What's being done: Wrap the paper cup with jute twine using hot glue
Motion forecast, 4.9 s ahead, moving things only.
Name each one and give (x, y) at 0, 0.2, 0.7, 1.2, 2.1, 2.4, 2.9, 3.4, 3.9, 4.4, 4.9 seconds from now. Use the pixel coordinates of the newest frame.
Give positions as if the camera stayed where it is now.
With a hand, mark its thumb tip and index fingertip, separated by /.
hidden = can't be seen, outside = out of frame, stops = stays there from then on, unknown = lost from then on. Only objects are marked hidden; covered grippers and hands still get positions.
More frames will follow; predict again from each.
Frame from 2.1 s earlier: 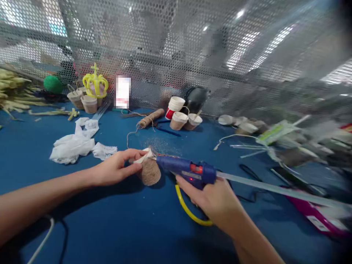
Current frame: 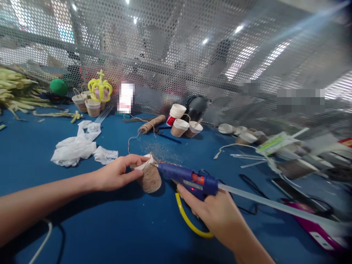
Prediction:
right hand: (183, 183)/(177, 188) (181, 183)/(175, 189) (184, 191)/(174, 189) (183, 184)/(177, 187) (181, 185)/(176, 190) (179, 189)/(173, 192) (181, 182)/(185, 198) (180, 183)/(181, 191) (176, 188)/(175, 193) (179, 178)/(194, 198) (178, 180)/(192, 198)

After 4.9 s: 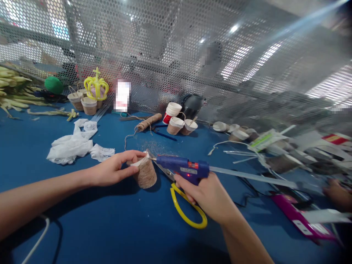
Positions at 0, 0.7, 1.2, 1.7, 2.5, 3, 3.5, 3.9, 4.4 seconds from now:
twine-wrapped paper cup: (145, 172) (144, 172) (142, 183) (140, 186) (139, 186) (139, 187) (138, 185) (136, 188) (134, 189)
blue hot glue gun: (185, 168) (181, 148) (177, 155) stops
jute twine strand: (125, 141) (125, 141) (125, 141) (132, 150) (136, 149) stops
left hand: (140, 167)/(135, 172) (138, 167)/(136, 169) (140, 177)/(135, 181) (139, 176)/(134, 180) (136, 178)/(133, 182) (136, 178)/(133, 181) (133, 179)/(130, 180) (140, 187)/(135, 180) (137, 185)/(131, 184)
right hand: (173, 174)/(186, 191) (177, 150)/(175, 154) (157, 153)/(150, 150) (155, 166)/(155, 168) (155, 170)/(158, 177) (154, 170)/(153, 168) (151, 169)/(144, 165) (149, 172)/(143, 168) (149, 173)/(141, 169)

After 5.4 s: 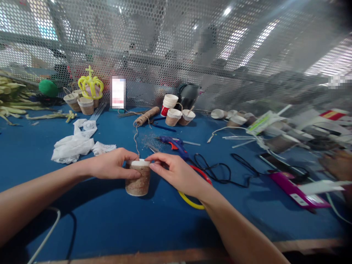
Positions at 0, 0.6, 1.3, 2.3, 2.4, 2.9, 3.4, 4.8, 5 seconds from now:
twine-wrapped paper cup: (137, 179) (137, 179) (139, 171) (139, 170) (140, 169) (142, 156) (142, 162) (136, 162) (137, 162)
jute twine strand: (136, 142) (135, 141) (134, 138) (134, 139) (135, 138) (136, 133) stops
left hand: (140, 175)/(135, 175) (138, 172)/(137, 174) (140, 174)/(140, 175) (143, 173)/(139, 177) (142, 173)/(139, 178) (140, 153)/(136, 158) (141, 157)/(137, 161) (133, 140)/(129, 149) (133, 139)/(130, 154)
right hand: (151, 164)/(145, 163) (150, 166)/(143, 164) (149, 171)/(146, 171) (147, 172)/(143, 172) (146, 174)/(143, 171) (153, 162)/(153, 165) (148, 165)/(144, 158) (146, 168)/(145, 160) (146, 167)/(146, 159)

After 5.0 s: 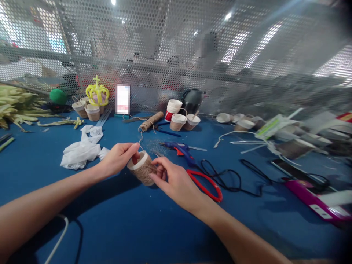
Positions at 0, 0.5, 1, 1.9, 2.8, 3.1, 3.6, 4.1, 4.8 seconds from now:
twine-wrapped paper cup: (143, 169) (147, 167) (149, 162) stops
blue hot glue gun: (182, 150) (182, 150) (180, 145) (181, 165) (180, 168) (180, 167) (179, 169) (181, 168) (182, 165)
left hand: (139, 145)/(136, 161) (147, 174)/(143, 173) (148, 167)/(142, 172) stops
right hand: (152, 174)/(151, 166) (172, 150)/(172, 149) (184, 152)/(184, 149) (173, 170)/(171, 171) (173, 174)/(171, 176) (174, 171)/(171, 175) (174, 175)/(170, 177) (177, 178)/(170, 178) (174, 169)/(174, 176)

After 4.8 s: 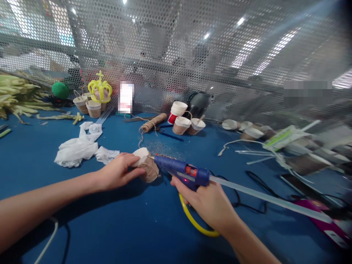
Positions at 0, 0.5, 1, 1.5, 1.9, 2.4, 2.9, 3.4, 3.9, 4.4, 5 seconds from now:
blue hot glue gun: (183, 172) (180, 179) (183, 175) (181, 178) (184, 173) (184, 170) (184, 173) (180, 178) (184, 171) (183, 174) (186, 160)
right hand: (174, 177)/(173, 183) (173, 184)/(168, 185) (175, 183)/(171, 181) (175, 185)/(170, 184) (175, 179)/(173, 184) (176, 179)/(175, 188) (178, 184)/(169, 185) (172, 187)/(166, 187) (179, 182)/(171, 181) (176, 185)/(173, 189) (176, 168)/(179, 175)

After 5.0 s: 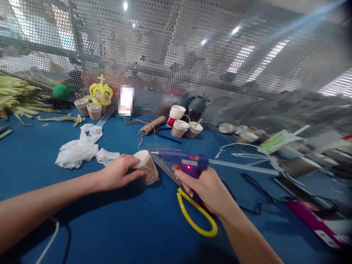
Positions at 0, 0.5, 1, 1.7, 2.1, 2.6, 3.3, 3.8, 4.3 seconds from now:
twine-wrapped paper cup: (146, 167) (145, 169) (144, 169) (149, 187) (149, 189) (149, 197) (150, 195) (150, 190) (149, 188)
blue hot glue gun: (184, 161) (177, 149) (178, 154) stops
jute twine strand: (140, 144) (140, 144) (139, 143) (152, 152) stops
left hand: (144, 172)/(136, 176) (144, 172)/(134, 176) (144, 172)/(136, 176) (147, 188)/(144, 188) (146, 190)/(146, 189) (145, 196)/(146, 199) (150, 192)/(147, 189) (151, 188)/(147, 192) (150, 185)/(146, 191)
right hand: (175, 169)/(178, 177) (177, 148)/(180, 159) (152, 174)/(156, 175) (161, 169)/(164, 177) (161, 171)/(162, 179) (162, 175)/(169, 180) (154, 180)/(160, 186) (152, 185)/(158, 191) (152, 182)/(157, 189)

